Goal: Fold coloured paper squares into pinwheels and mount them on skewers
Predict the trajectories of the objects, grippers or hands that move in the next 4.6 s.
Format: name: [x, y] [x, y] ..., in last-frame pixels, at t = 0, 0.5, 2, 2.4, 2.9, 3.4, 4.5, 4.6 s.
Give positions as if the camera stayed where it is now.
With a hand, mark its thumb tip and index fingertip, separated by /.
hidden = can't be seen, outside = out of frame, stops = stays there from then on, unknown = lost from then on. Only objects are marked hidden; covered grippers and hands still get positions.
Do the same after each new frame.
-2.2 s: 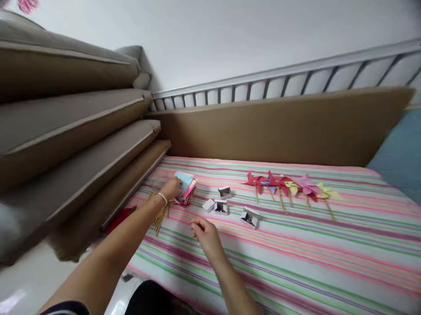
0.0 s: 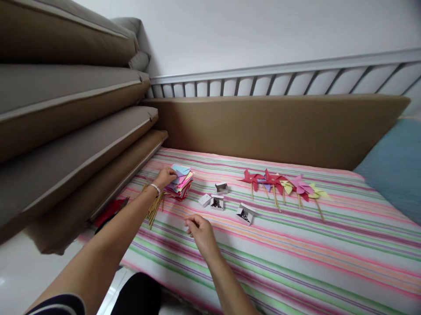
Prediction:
light blue paper square: [180, 171] [166, 165] [206, 203] [193, 200] [194, 199] [200, 201] [204, 217] [205, 214]
left hand: [176, 176]/[177, 178] [165, 158]/[168, 158] [201, 205]/[204, 202] [195, 202]/[195, 200] [196, 203]/[196, 200] [202, 207]/[204, 203] [205, 219]/[207, 215] [206, 216]/[207, 215]
right hand: [189, 221]/[184, 221] [193, 216]/[189, 215] [217, 201]/[216, 202] [202, 214]/[195, 208] [198, 215]/[195, 215] [205, 208]/[205, 209] [205, 217]/[208, 199] [205, 214]/[210, 196]

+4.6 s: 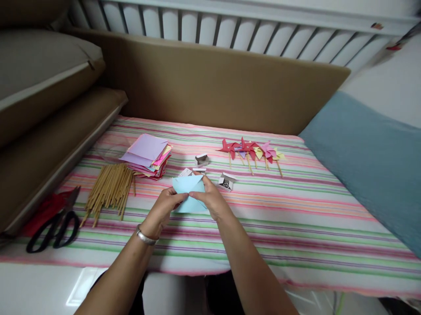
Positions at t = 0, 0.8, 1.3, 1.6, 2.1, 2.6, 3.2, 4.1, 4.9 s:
light blue paper square: [189, 192] [170, 181] [182, 183] [184, 185] [188, 187] [192, 200] [184, 188] [176, 186] [182, 188]
left hand: [191, 195]/[190, 193] [168, 182]/[168, 180] [182, 190]/[181, 189] [185, 193]/[185, 190] [184, 196]/[182, 195] [188, 202]/[187, 197] [183, 187]/[182, 186] [179, 188]/[178, 186] [186, 191]/[188, 187]
right hand: [189, 192]/[192, 172] [188, 196]/[176, 194] [186, 193]/[184, 193] [186, 192]/[186, 193] [187, 194]/[191, 172] [188, 200]/[189, 175] [195, 182]/[200, 170] [185, 195]/[180, 195] [188, 192]/[188, 193]

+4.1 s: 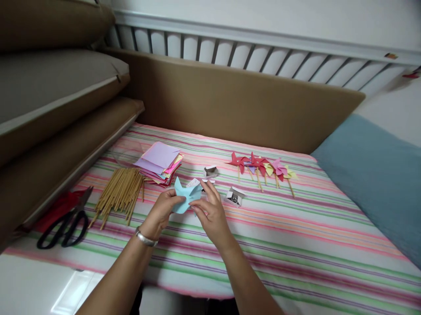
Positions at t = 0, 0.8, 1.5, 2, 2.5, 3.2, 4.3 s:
light blue paper square: [186, 196] [192, 199] [198, 210] [199, 200] [194, 198] [180, 195] [191, 200]
left hand: [188, 198]/[187, 195] [196, 202]/[197, 198] [195, 214]/[197, 216] [203, 202]/[203, 199] [195, 197]/[195, 195] [183, 192]/[181, 190] [197, 202]/[196, 200]
right hand: [195, 205]/[189, 205] [197, 203]/[197, 204] [201, 214]/[196, 190] [202, 199]/[208, 185] [200, 197]/[205, 184] [196, 209]/[188, 204] [198, 203]/[196, 204]

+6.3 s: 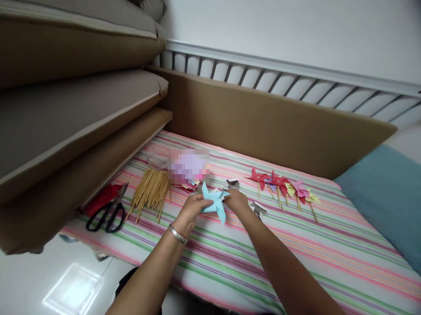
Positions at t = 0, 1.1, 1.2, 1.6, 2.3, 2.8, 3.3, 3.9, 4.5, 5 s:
light blue paper square: [216, 200] [214, 201] [215, 200] [216, 199] [237, 206] [240, 209] [241, 209] [242, 212] stops
left hand: [216, 202]/[215, 201] [217, 200]/[215, 198] [217, 201]/[216, 199] [219, 201]/[216, 200] [242, 211]/[240, 207] [245, 214]/[244, 210] [247, 217]/[245, 211] stops
right hand: [225, 197]/[225, 198] [223, 197]/[227, 197] [224, 197]/[226, 199] [235, 197]/[231, 199] [245, 216]/[243, 217] [248, 218]/[247, 220] [248, 217]/[248, 220] [247, 217]/[244, 211] [247, 217]/[246, 215] [246, 216]/[245, 217]

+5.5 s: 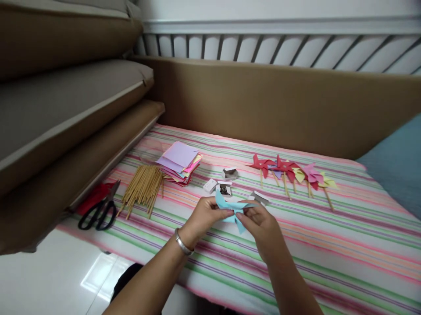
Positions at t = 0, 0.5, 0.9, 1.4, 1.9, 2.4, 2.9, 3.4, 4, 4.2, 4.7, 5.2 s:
light blue paper square: [232, 209] [221, 220] [201, 214] [203, 193] [228, 227] [227, 224] [233, 221] [237, 216] stops
wooden skewer: [163, 187] [163, 187] [182, 194] [206, 203] [233, 213] [240, 205] [238, 209] [226, 208] stops
left hand: [237, 211]/[235, 206] [220, 220]/[219, 217] [203, 217]/[201, 211] [206, 197]/[204, 193] [231, 229]/[227, 222] [229, 224]/[226, 224] [234, 222]/[232, 221] [234, 214]/[235, 213] stops

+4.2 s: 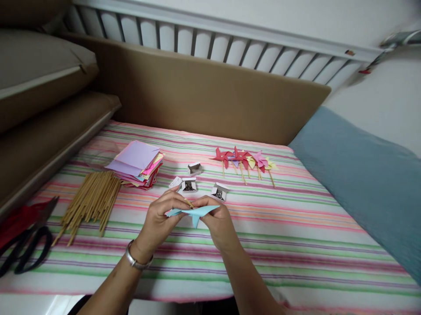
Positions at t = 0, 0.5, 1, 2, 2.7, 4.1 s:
light blue paper square: [194, 213] [195, 213] [195, 214] [189, 204] [189, 205] [176, 192]
left hand: [189, 211]/[193, 211] [189, 211]/[194, 211] [190, 212]/[192, 211] [189, 204]/[184, 202] [189, 205]/[184, 203] [175, 193]/[168, 190]

